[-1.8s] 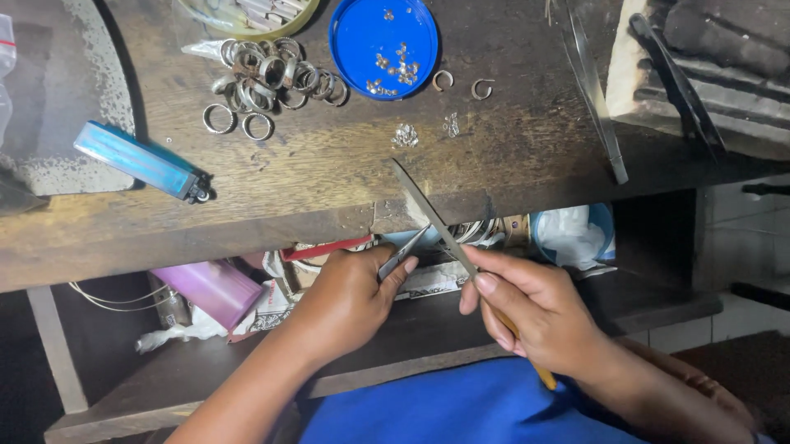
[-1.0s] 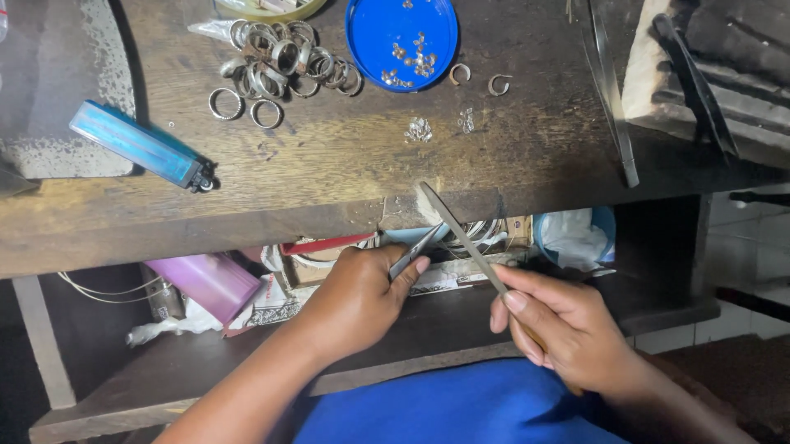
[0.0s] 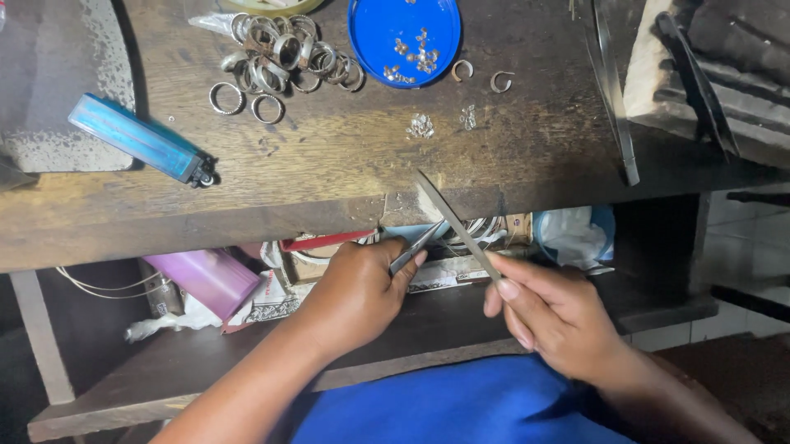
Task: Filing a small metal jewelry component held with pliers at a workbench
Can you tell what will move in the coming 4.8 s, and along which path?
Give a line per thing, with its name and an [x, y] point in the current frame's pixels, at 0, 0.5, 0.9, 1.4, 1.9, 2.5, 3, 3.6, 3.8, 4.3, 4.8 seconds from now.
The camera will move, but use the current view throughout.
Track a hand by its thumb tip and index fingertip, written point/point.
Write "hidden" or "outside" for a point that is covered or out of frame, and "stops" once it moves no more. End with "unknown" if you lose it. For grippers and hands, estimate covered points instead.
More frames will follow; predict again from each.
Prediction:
metal hand file with yellow-brown handle: [484, 260] [501, 285] [488, 270] [488, 273] [501, 253] [483, 264] [487, 204] [477, 237] [478, 233] [482, 213] [519, 286]
steel needle-nose pliers: [407, 255] [406, 255] [407, 255] [407, 256] [406, 253] [403, 256] [413, 275] [427, 302] [427, 299] [423, 282] [403, 253]
left hand: [421, 258]/[397, 281] [423, 257]/[399, 282] [424, 258]/[395, 287] [423, 259]/[394, 287] [422, 259]/[391, 287] [421, 260]/[393, 287] [428, 283]/[404, 294] [444, 315]/[436, 302] [446, 314]/[441, 295] [434, 292]/[411, 297] [418, 255]/[394, 274]
right hand: [507, 290]/[486, 250] [530, 314]/[511, 273] [514, 304]/[493, 263] [514, 305]/[495, 265] [526, 294]/[510, 252] [508, 299]/[489, 259] [512, 260]/[501, 209] [484, 299]/[496, 236] [485, 298]/[498, 232] [485, 278]/[497, 213] [542, 311]/[519, 270]

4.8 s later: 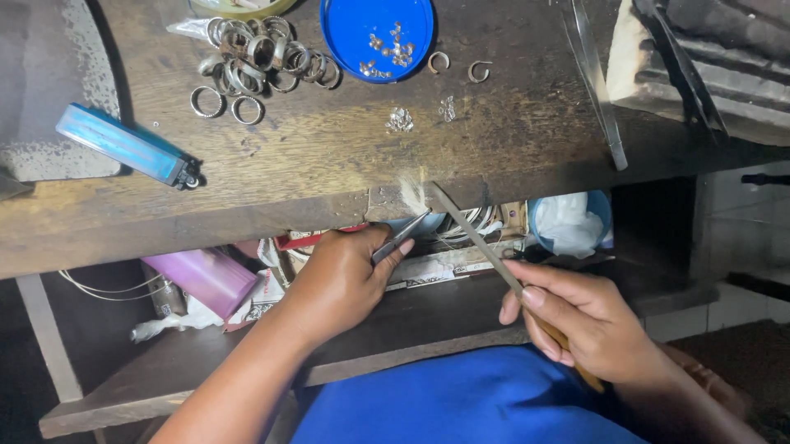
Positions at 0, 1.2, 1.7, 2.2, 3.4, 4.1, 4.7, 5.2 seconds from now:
metal hand file with yellow-brown handle: [506, 274] [455, 231] [452, 225] [459, 232] [473, 196] [452, 223] [454, 214] [450, 214]
steel needle-nose pliers: [391, 245] [392, 245] [389, 244] [389, 246] [399, 266] [408, 286] stops
left hand: [405, 247]/[383, 267] [406, 247]/[382, 270] [406, 248]/[381, 272] [405, 246]/[380, 271] [401, 276]/[385, 279] [426, 295]/[403, 297] [429, 296]/[414, 290] [424, 294]/[411, 287]
right hand: [530, 298]/[506, 258] [486, 266]/[466, 229] [486, 256]/[463, 220] [490, 262]/[465, 227] [492, 255]/[485, 201] [460, 281]/[468, 222] [462, 284]/[471, 215] [460, 283]/[466, 213]

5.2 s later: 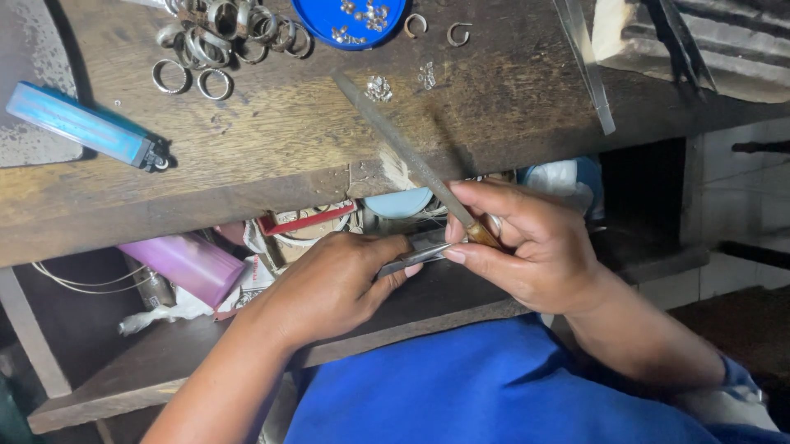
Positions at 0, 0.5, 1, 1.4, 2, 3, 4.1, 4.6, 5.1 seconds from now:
metal hand file with yellow-brown handle: [441, 190] [431, 196] [437, 194] [436, 192] [446, 186] [475, 248] [473, 238] [457, 236] [460, 244]
steel needle-nose pliers: [402, 261] [404, 267] [405, 266] [405, 262] [400, 254] [387, 226] stops
left hand: [417, 274]/[405, 267] [426, 280]/[426, 268] [424, 278]/[423, 265] [424, 274]/[415, 268] [416, 261]/[402, 264] [406, 231]/[380, 257] [410, 233]/[385, 263] [408, 233]/[390, 262] [401, 225]/[391, 263]
right hand: [454, 260]/[457, 188] [456, 259]/[455, 196] [456, 258]/[460, 193] [453, 255]/[457, 191] [455, 245]/[460, 177] [502, 281]/[479, 239] [498, 274]/[478, 236] [481, 270]/[460, 238] [476, 266]/[460, 242]

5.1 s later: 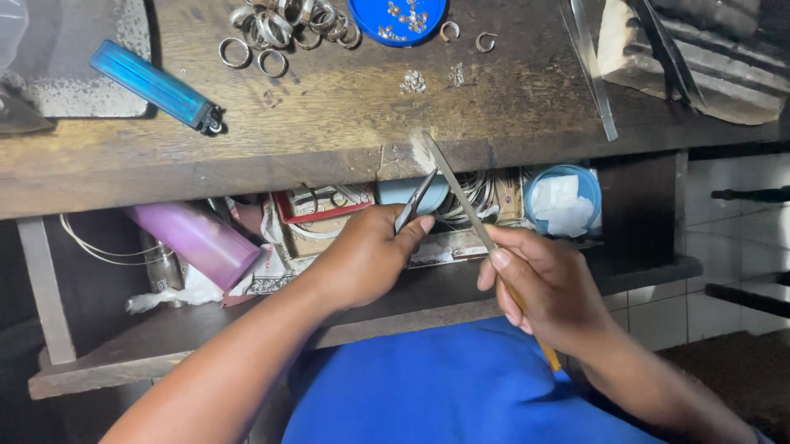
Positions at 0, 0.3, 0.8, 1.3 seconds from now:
metal hand file with yellow-brown handle: [479, 228] [461, 169] [471, 167] [470, 165]
steel needle-nose pliers: [407, 211] [406, 209] [427, 237] [425, 241]
left hand: [422, 213]/[410, 249] [423, 214]/[406, 249] [448, 234]/[411, 260] [444, 235]/[413, 260]
right hand: [495, 248]/[478, 229] [490, 195]/[470, 173] [480, 224]/[481, 168] [478, 222]/[481, 166]

